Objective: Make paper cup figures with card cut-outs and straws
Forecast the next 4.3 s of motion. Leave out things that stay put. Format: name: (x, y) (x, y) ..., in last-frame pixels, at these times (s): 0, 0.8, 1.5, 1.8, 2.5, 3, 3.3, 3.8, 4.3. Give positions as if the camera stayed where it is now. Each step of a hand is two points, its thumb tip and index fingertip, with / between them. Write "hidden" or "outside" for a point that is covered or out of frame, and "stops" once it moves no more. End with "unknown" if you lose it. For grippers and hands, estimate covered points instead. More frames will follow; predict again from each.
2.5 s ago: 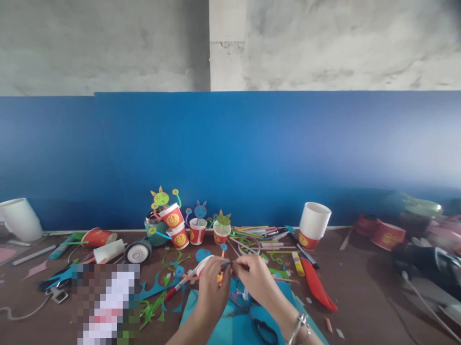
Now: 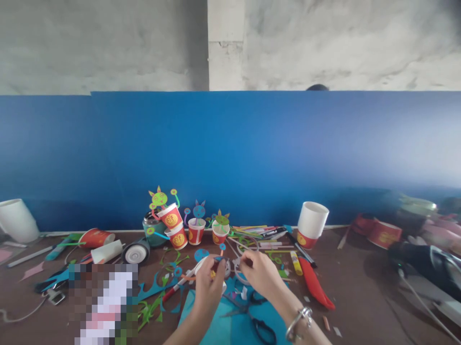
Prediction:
yellow glue stick: (296, 263) (296, 263) (296, 263) (296, 263) (296, 263) (296, 263) (295, 259) (247, 267) (249, 265)
right hand: (245, 264)/(244, 272) (236, 266)/(233, 271) (235, 265)/(232, 270) (237, 266)/(234, 272) (239, 265)/(230, 264) (252, 259)/(242, 253) (295, 261)/(293, 254) (248, 266)/(238, 261) (251, 267)/(241, 259)

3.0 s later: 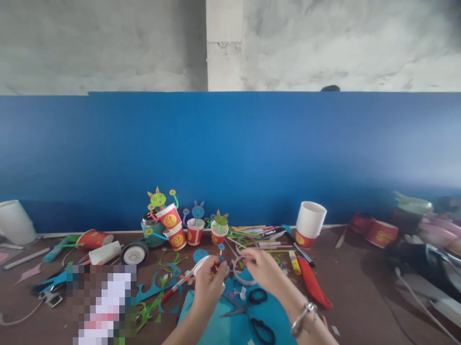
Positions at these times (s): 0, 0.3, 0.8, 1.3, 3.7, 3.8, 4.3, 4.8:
red paper cup figure with blue head and orange straw arms: (212, 273) (212, 273) (212, 273) (212, 273) hidden (225, 301) stops
small blue card ear: (221, 260) (224, 259) (221, 261) (223, 262) (253, 239) (248, 243) (241, 251) (241, 250)
yellow glue stick: (295, 262) (293, 259) (246, 267) (247, 265) hidden hidden hidden hidden
right hand: (250, 259)/(241, 253) (294, 260)/(292, 254) (246, 266)/(236, 261) (249, 267)/(240, 259) (252, 242)/(256, 247) (247, 243)/(251, 248) (241, 251)/(242, 253) (240, 251)/(241, 253)

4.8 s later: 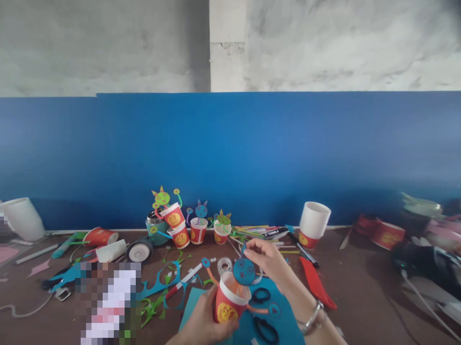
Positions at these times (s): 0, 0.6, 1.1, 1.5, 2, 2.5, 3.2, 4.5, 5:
red paper cup figure with blue head and orange straw arms: (230, 301) (231, 301) (228, 296) (202, 251) (207, 247) stops
small blue card ear: (244, 249) (245, 250) (237, 247) (201, 217) (204, 217) stops
small blue card ear: hidden hidden hidden (198, 326) (198, 326) (198, 326) (197, 324) (212, 276) (217, 274)
thin white tape roll: (253, 272) (253, 272) (253, 272) (253, 272) (253, 272) (253, 272) (253, 272) (245, 266) (230, 260)
left hand: (236, 325)/(238, 294) (237, 326)/(238, 295) (236, 314)/(233, 284) (209, 257)/(202, 249) (210, 254)/(199, 251) (210, 255)/(200, 250) (209, 256)/(201, 257) (216, 262)/(215, 266) (225, 268)/(228, 251)
right hand: (243, 250)/(245, 252) (243, 258)/(240, 249) (243, 246)/(241, 241) (249, 240)/(246, 241) (243, 251)/(240, 251) (224, 302)/(216, 299) (200, 331)/(199, 317) (250, 278)/(246, 276) (231, 262)/(228, 262)

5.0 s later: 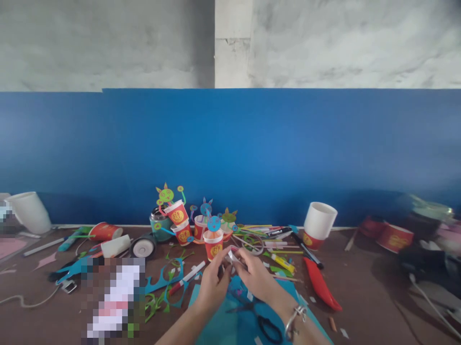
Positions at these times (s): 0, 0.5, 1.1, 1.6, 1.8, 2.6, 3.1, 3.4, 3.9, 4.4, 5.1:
small blue card ear: (220, 272) (224, 278) (219, 270) (219, 271) (219, 271) (222, 271) (228, 268) (226, 270) (231, 270) (231, 268) (228, 258)
thin white tape roll: (236, 259) (241, 253) (237, 254) (235, 260) (248, 249) (263, 266) stops
left hand: (229, 266)/(231, 249) (229, 270)/(238, 258) (229, 262)/(230, 268) (228, 263)/(229, 271) (224, 253)/(224, 260) (226, 259)/(232, 261) (229, 258)/(232, 258) (225, 256)/(222, 246) (228, 258)/(227, 248) (226, 257)/(226, 247) (232, 258)/(229, 267)

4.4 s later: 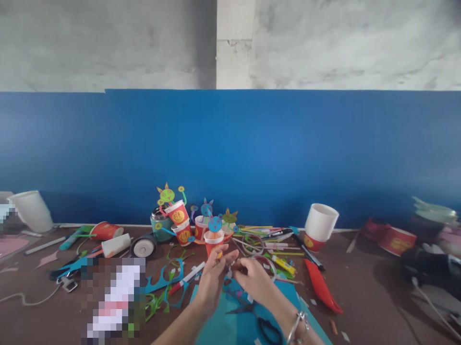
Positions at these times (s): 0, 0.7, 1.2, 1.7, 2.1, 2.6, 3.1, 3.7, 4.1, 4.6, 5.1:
red paper cup figure with blue head and orange straw arms: (214, 244) (214, 244) (214, 244) (214, 244) (214, 244) (214, 244) (214, 244) (214, 244) (214, 244) (216, 246) (236, 269)
small blue card ear: (212, 216) (212, 216) (212, 216) (212, 216) (212, 216) (212, 216) (212, 216) (212, 216) (212, 216) (213, 214) (243, 226)
small blue card ear: (231, 269) (228, 259) (222, 257) (220, 258) (226, 260) (228, 264) (228, 262) (228, 265) (224, 264) (240, 253) (273, 233)
left hand: (227, 257)/(226, 248) (232, 258)/(229, 268) (227, 254)/(224, 266) (228, 257)/(228, 262) (230, 260)/(232, 265) (230, 265)/(233, 266) (231, 263)/(232, 267) (230, 270)/(234, 269) (227, 262)/(223, 262) (217, 254)/(204, 244) (237, 286)/(232, 256)
right hand: (236, 272)/(232, 278) (234, 266)/(233, 275) (235, 265)/(230, 256) (238, 259)/(235, 256) (237, 264)/(234, 274) (239, 265)/(237, 279) (239, 267)/(235, 277) (240, 266)/(232, 261) (240, 260)/(237, 264) (238, 255)/(238, 261) (271, 232)/(270, 236)

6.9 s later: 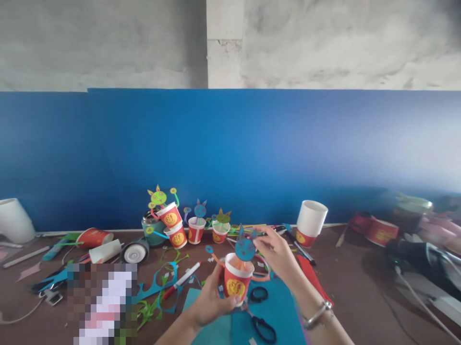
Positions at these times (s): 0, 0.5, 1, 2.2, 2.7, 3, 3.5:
red paper cup figure with blue head and orange straw arms: (237, 280) (226, 261) (234, 269) (225, 279) (226, 287) stops
small blue card ear: (241, 232) (214, 220) (220, 226) (214, 237) (218, 237) (219, 240) (217, 243)
small blue card ear: (254, 235) (225, 216) (230, 223) (224, 231) (230, 235) (230, 237) (229, 241)
left hand: (241, 299)/(237, 261) (234, 273)/(227, 250) (214, 253)/(220, 248) (217, 253)/(221, 251) (215, 254)/(218, 254) (219, 255)/(219, 255) (220, 257)/(220, 260)
right hand: (253, 240)/(251, 231) (235, 251)/(230, 238) (231, 256)/(225, 252) (237, 242)/(235, 256) (234, 249)/(230, 253) (235, 250)/(230, 253) (236, 253)/(234, 262)

